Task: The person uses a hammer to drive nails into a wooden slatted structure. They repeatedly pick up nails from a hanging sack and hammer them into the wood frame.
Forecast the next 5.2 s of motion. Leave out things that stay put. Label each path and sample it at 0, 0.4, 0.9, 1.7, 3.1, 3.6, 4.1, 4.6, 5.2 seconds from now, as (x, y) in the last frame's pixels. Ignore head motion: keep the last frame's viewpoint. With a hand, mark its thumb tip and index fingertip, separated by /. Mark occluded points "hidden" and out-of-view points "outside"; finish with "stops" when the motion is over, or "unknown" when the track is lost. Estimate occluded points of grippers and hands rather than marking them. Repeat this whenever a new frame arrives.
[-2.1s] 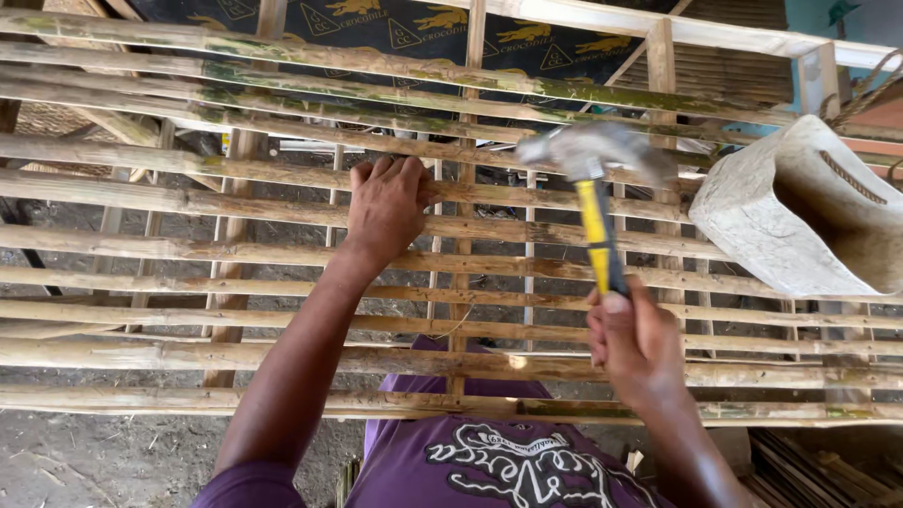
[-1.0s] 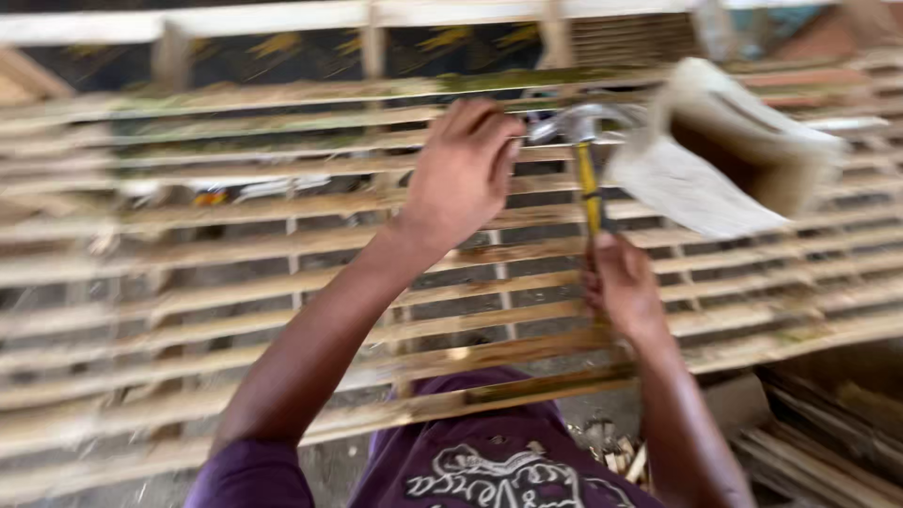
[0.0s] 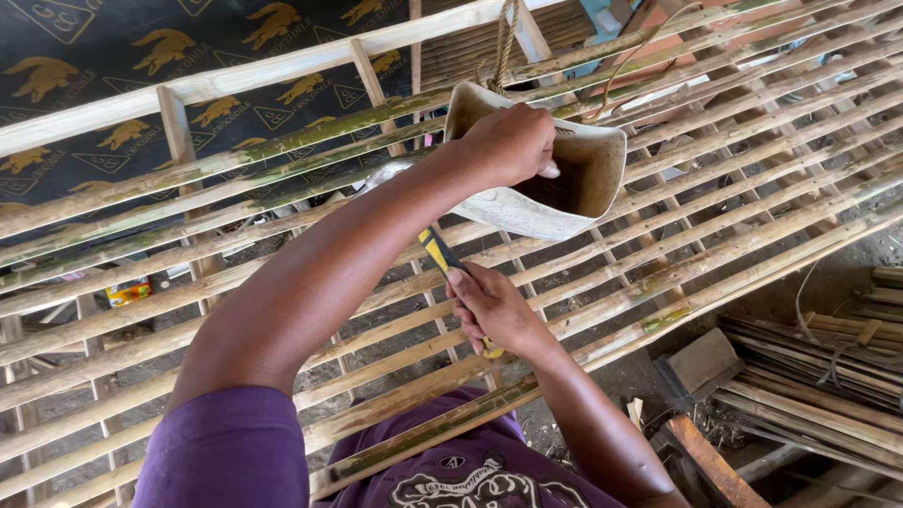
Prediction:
claw hammer with yellow and black handle: (432, 246) (422, 239) (304, 270) (312, 247) (358, 200) (377, 184) (353, 200) (356, 221) (309, 235)
left hand: (551, 168)/(537, 168) (385, 127)/(385, 130) (222, 244)/(224, 244) (253, 255)/(247, 250) (221, 251)/(227, 246) (541, 176)/(539, 173) (545, 171)/(548, 170) (532, 148)/(533, 142) (257, 220)/(252, 217)
right hand: (454, 272)/(456, 300) (455, 283)/(456, 305) (344, 311)/(368, 312) (336, 309)/(352, 315) (393, 259)/(408, 278) (418, 250)/(404, 262) (397, 259)/(398, 282) (408, 278)/(411, 304) (356, 277)/(375, 291)

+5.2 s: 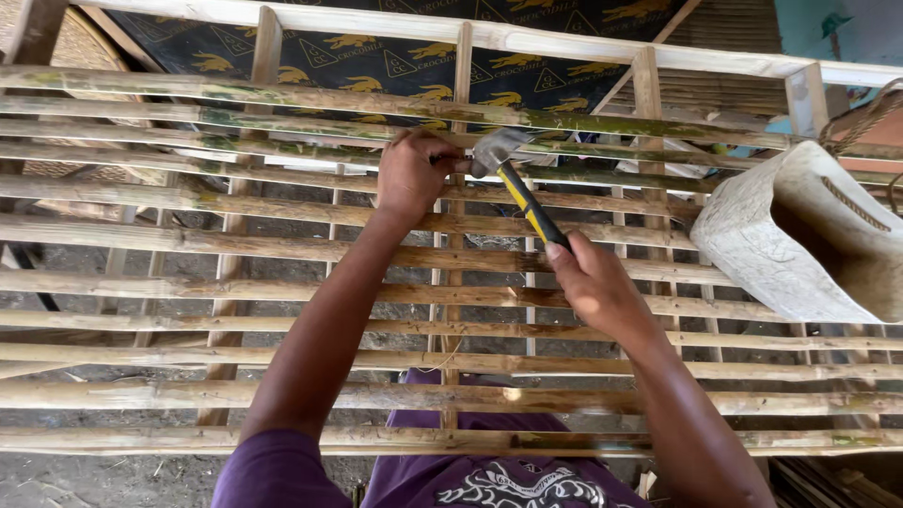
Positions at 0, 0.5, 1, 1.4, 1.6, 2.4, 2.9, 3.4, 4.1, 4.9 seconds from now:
claw hammer with yellow and black handle: (521, 195) (511, 176) (630, 136) (666, 106) (539, 170) (583, 171) (586, 179) (567, 196) (570, 142) (652, 125)
left hand: (462, 164)/(459, 159) (460, 168)/(452, 155) (443, 168)/(440, 157) (443, 170)/(438, 162) (448, 161)/(446, 147) (742, 218)/(739, 221) (787, 212)/(767, 207) (515, 90)/(515, 83) (461, 149)/(459, 137) (443, 144)/(441, 136)
right hand: (550, 249)/(555, 269) (536, 238)/(546, 258) (605, 235)/(586, 245) (616, 205)/(591, 216) (553, 232)/(563, 260) (594, 247)/(582, 268) (604, 250)/(594, 277) (585, 254)/(585, 276) (561, 214)/(553, 233) (586, 206)/(568, 219)

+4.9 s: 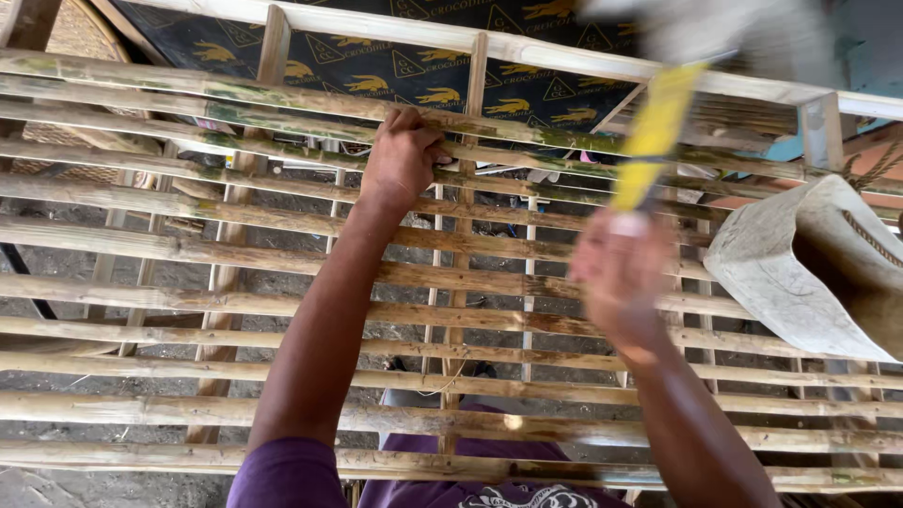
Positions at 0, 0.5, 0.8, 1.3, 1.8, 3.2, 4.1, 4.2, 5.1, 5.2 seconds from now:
claw hammer with yellow and black handle: (657, 130) (521, 164) (618, 189) (547, 177) (564, 181) (517, 150) (536, 172) (548, 140) (593, 192) (604, 223)
left hand: (442, 143)/(440, 135) (439, 143)/(439, 139) (483, 105)/(490, 102) (748, 224)/(750, 222) (805, 220)/(780, 215) (449, 125)/(449, 120) (423, 64)/(398, 105) (419, 70)/(400, 110) (436, 86)/(422, 108) (482, 76)/(476, 81)
right hand: (589, 210)/(570, 222) (540, 210)/(551, 237) (632, 251)/(621, 277) (546, 284)/(551, 300) (579, 253)/(569, 276) (531, 210)/(531, 236) (555, 218)/(546, 245) (566, 216)/(557, 235) (608, 263)/(600, 293) (617, 272)/(603, 300)

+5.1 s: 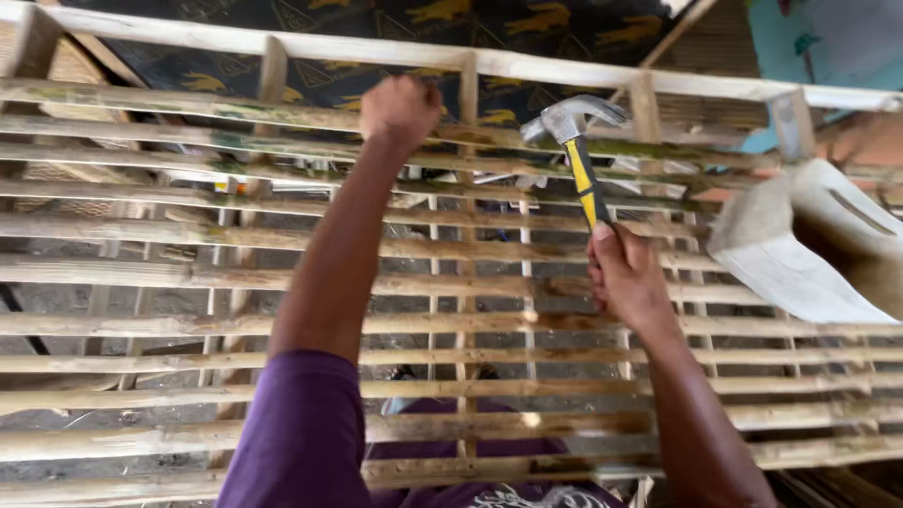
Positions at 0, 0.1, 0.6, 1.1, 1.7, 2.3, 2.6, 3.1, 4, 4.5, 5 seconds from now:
claw hammer with yellow and black handle: (583, 176) (596, 205) (554, 180) (551, 267) (594, 245) (556, 234) (558, 241) (567, 245) (585, 257) (563, 220) (611, 224)
white plastic nail container with rope: (813, 246) (813, 246) (750, 200) (617, 180) (681, 164) stops
left hand: (435, 96)/(422, 118) (476, 83)/(471, 88) (667, 222)/(647, 206) (590, 185)/(557, 167) (666, 163)/(662, 151) (471, 184)/(480, 180) (484, 219)/(481, 211) (476, 216)/(470, 213) (462, 240)/(444, 241) (470, 243)/(455, 218) (554, 181)/(571, 158)
right hand: (602, 238)/(597, 269) (611, 247)/(601, 275) (550, 240)/(544, 251) (588, 308)/(597, 327) (617, 279)/(622, 300) (583, 293)/(586, 307) (590, 295)/(588, 312) (589, 293)/(595, 312) (618, 293)/(601, 305) (606, 282)/(613, 297) (638, 280)/(632, 305)

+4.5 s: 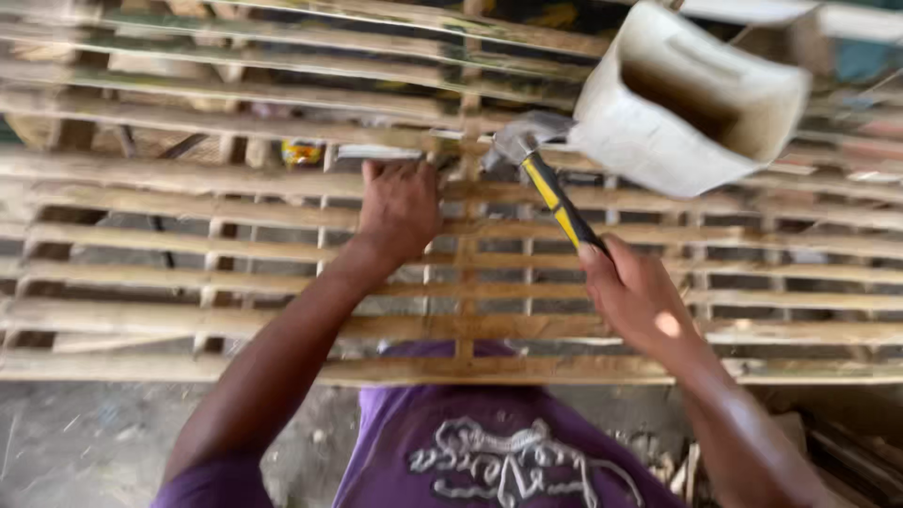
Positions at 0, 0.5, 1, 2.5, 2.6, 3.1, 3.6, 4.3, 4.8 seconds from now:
claw hammer with yellow and black handle: (550, 192) (609, 197) (808, 225) (810, 219) (794, 217) (560, 210) (601, 194) (599, 209) (580, 175)
left hand: (455, 213)/(440, 186) (534, 148)/(553, 123) (658, 150)/(652, 152) (777, 139)/(767, 132) (741, 115)/(739, 113) (477, 163)/(473, 157) (499, 165)/(497, 159) (483, 164)/(459, 170) (479, 165)/(459, 172)
right hand: (590, 262)/(600, 279) (632, 262)/(626, 288) (780, 283)/(731, 291) (780, 278)/(738, 286) (771, 277)/(729, 286) (590, 262)/(591, 279) (623, 262)/(613, 287) (621, 269)/(609, 291) (610, 239)/(608, 268)

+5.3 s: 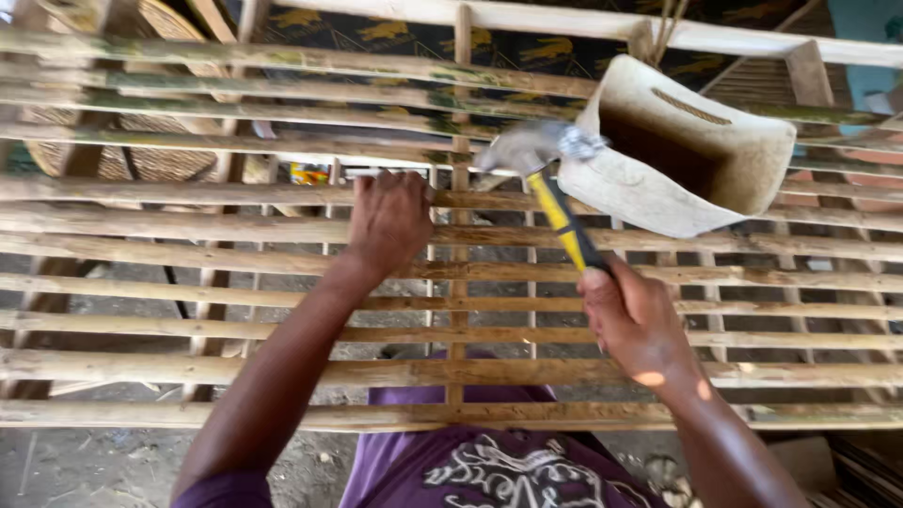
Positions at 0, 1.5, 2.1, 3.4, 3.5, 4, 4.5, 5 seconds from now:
claw hammer with yellow and black handle: (556, 209) (754, 191) (538, 173) (602, 176) (690, 167) (813, 197) (812, 164) (823, 168)
left hand: (428, 190)/(418, 188) (653, 153)/(643, 155) (450, 134)/(455, 124) (448, 152)/(431, 168) (448, 151)/(432, 168) (449, 147)/(434, 168) (610, 105)/(620, 100) (660, 180)/(654, 176)
right hand: (592, 275)/(587, 300) (727, 253)/(682, 256) (561, 233)/(568, 249) (625, 264)/(605, 279) (663, 270)/(635, 277) (618, 224)/(589, 224) (760, 239)/(715, 238) (776, 233)/(723, 232)

